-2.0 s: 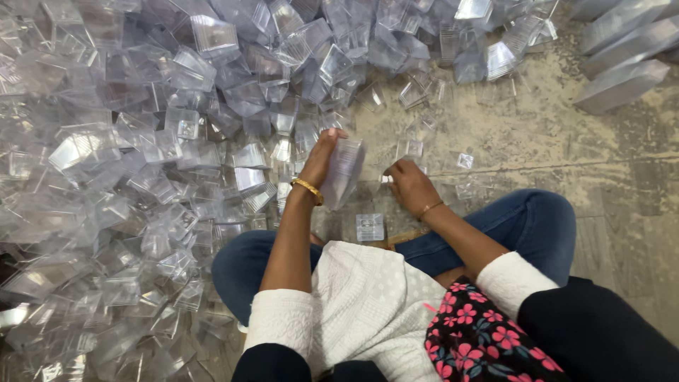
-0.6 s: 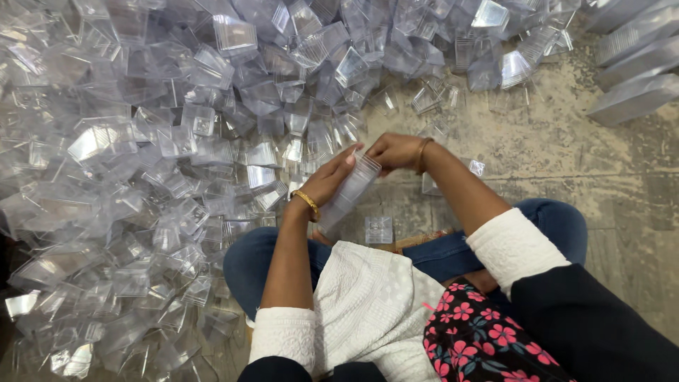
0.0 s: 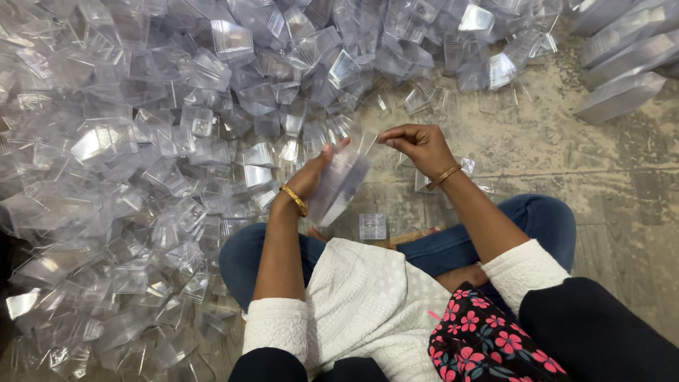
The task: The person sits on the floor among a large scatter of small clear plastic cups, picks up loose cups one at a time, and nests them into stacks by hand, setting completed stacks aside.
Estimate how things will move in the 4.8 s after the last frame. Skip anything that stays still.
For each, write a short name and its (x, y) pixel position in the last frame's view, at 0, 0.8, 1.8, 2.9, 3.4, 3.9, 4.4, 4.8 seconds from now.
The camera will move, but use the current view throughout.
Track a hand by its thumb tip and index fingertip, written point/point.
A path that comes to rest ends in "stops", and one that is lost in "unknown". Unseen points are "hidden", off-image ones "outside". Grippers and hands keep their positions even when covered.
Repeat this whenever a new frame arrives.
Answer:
tall stack of clear plastic cups: (339, 187) (345, 194) (359, 198) (359, 150) (355, 157) (385, 162) (599, 105) (596, 108)
left hand: (328, 144)/(347, 141) (342, 155)/(350, 154) (355, 160)/(366, 144) (328, 135)/(323, 113) (322, 137)/(354, 128) (338, 141)/(352, 128) (286, 158)/(257, 148) (325, 160)/(287, 135)
right hand: (393, 140)/(386, 134) (416, 145)/(407, 125) (374, 160)/(371, 156) (363, 195)/(378, 152) (387, 181)/(390, 148) (382, 208)/(395, 146) (608, 102)/(586, 107) (436, 159)/(455, 139)

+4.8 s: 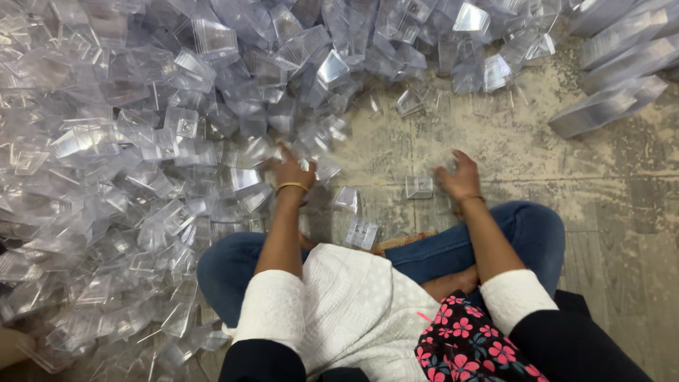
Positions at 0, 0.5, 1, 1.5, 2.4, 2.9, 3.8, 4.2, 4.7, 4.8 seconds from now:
stack of clear plastic cups: hidden hidden (334, 175) (341, 181) (349, 182) (350, 186) hidden hidden hidden hidden
small clear plastic cup: (419, 187) (412, 182) (374, 149) (353, 180) hidden hidden hidden hidden hidden hidden
left hand: (318, 160)/(279, 134) (332, 134)/(307, 124) (346, 166)/(331, 154) (347, 162)/(347, 160) (345, 161)/(351, 151) (349, 164)/(356, 165) (305, 146)/(318, 148) (311, 148)/(323, 152) (319, 127)/(329, 134) (320, 131)/(330, 137)
right hand: (430, 161)/(450, 140) (409, 187)/(402, 179) (389, 143)/(393, 144) (360, 183)/(354, 171) (366, 190)/(357, 166) (360, 193)/(352, 181) (401, 191)/(396, 177) (391, 192)/(387, 181) stops

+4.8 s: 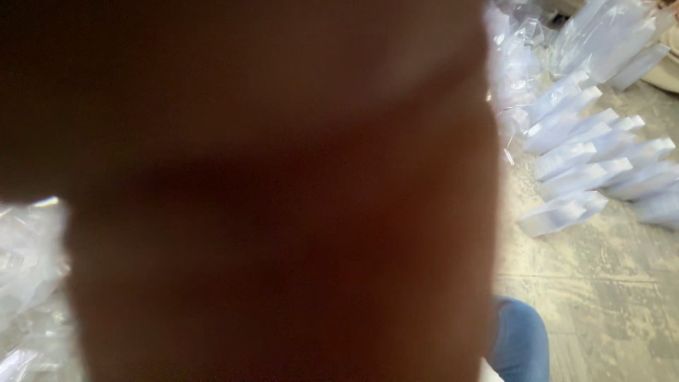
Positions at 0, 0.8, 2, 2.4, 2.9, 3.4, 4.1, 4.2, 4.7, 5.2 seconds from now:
stack of clear plastic cups: hidden (306, 255) (305, 259) (304, 257) (306, 246) (320, 257) (339, 263) (340, 263) (337, 263) (317, 250)
small clear plastic cup: (369, 249) (369, 249) (369, 249) (369, 249) (361, 258) (370, 265) (355, 257) (351, 261) hidden hidden
left hand: (307, 208)/(316, 215) (301, 225)/(304, 234) (304, 225)/(305, 236) (304, 225)/(303, 237) (311, 218)/(308, 228) (326, 232)/(320, 243) (339, 254)/(344, 235) (341, 252)/(350, 236) (340, 252)/(346, 238) (315, 230)/(316, 221)
right hand: (374, 273)/(370, 265) (369, 256)/(363, 252) (369, 256)/(361, 251) (374, 257)/(361, 250) (377, 261)/(371, 243) (378, 250)/(379, 245) (357, 250)/(353, 249) (350, 253)/(346, 252) (369, 249)/(365, 247) (356, 263)/(354, 259)

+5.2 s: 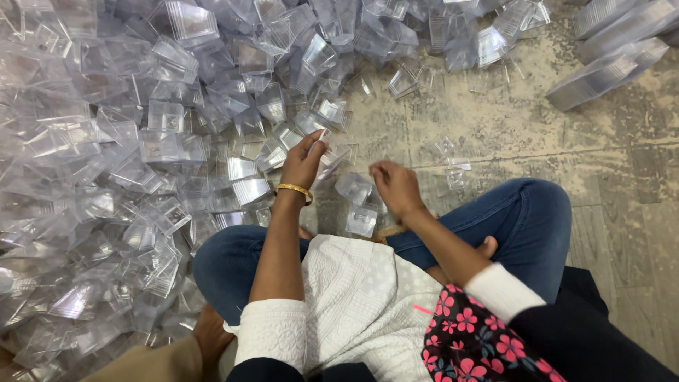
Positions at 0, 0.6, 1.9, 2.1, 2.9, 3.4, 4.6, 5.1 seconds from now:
stack of clear plastic cups: (330, 161) (327, 165) (328, 153) (332, 154) (345, 165) (337, 158) stops
small clear plastic cup: hidden hidden (378, 119) (385, 130) (386, 132) (409, 173) (406, 179) (406, 179)
left hand: (325, 142)/(325, 132) (325, 145)/(321, 134) (321, 135)/(318, 122) (327, 138)/(326, 123) (346, 147)/(351, 132) (333, 142)/(332, 129) (329, 135)/(326, 123) (329, 138)/(325, 127)
right hand: (372, 168)/(369, 165) (349, 134)/(340, 129) (387, 136)/(380, 121) (391, 118)/(390, 111) (394, 131)/(389, 132) (415, 158)/(416, 157) (370, 236)/(362, 229) (440, 167)/(433, 147)

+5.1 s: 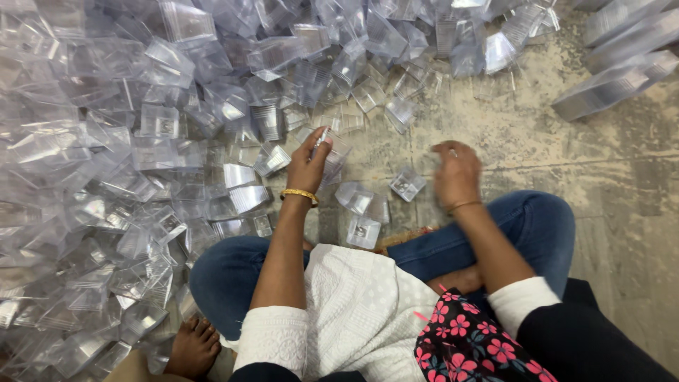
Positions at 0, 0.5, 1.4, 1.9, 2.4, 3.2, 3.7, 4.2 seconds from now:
stack of clear plastic cups: (333, 159) (340, 168) (356, 166) (370, 178) (341, 175) (357, 168) (346, 176) (368, 188)
small clear plastic cup: (406, 185) (406, 185) (414, 163) (377, 172) hidden hidden hidden hidden
small clear plastic cup: (400, 112) (400, 112) (400, 112) (400, 112) (372, 97) (365, 151) hidden hidden
left hand: (329, 142)/(325, 130) (342, 144)/(342, 129) (353, 154)/(355, 139) (365, 169)/(369, 155) (334, 145)/(334, 149) (347, 152)/(340, 139) (339, 150)/(342, 145) (369, 163)/(374, 142)
right hand: (441, 172)/(434, 152) (431, 120)/(440, 124) (429, 165)/(427, 164) (391, 159)/(385, 162) (382, 82)/(378, 83) (369, 141)/(367, 146) (403, 48)/(415, 37) (387, 161)/(385, 166)

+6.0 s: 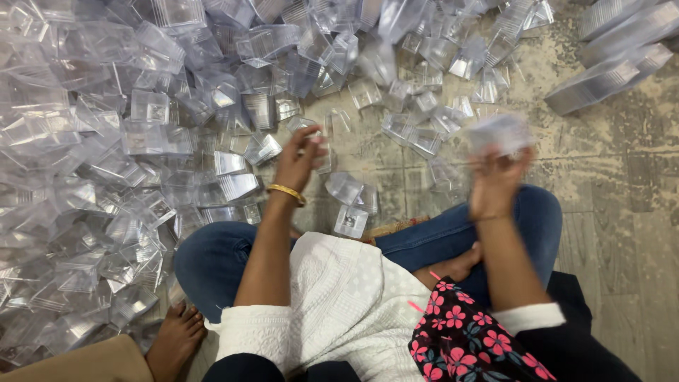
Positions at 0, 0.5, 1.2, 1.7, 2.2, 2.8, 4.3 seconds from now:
stack of clear plastic cups: (499, 138) (580, 84) stops
short stack of clear plastic cups: (344, 188) (344, 188) (344, 188) (344, 188) (351, 151) (351, 158) (388, 175)
small clear plastic cup: (367, 199) (367, 199) (367, 199) (367, 199) (371, 188) (389, 179) hidden
left hand: (319, 142)/(317, 128) (266, 141)/(242, 124) (301, 135)/(294, 113) (341, 177)/(339, 154) (348, 161)/(335, 134) (344, 134)/(334, 151) (377, 168)/(386, 155)
right hand: (497, 146)/(510, 134) (559, 75)/(583, 81) (449, 147)/(448, 135) (431, 172)/(434, 158) (387, 182)/(382, 176) (404, 171)/(403, 172) (395, 164)/(389, 159)

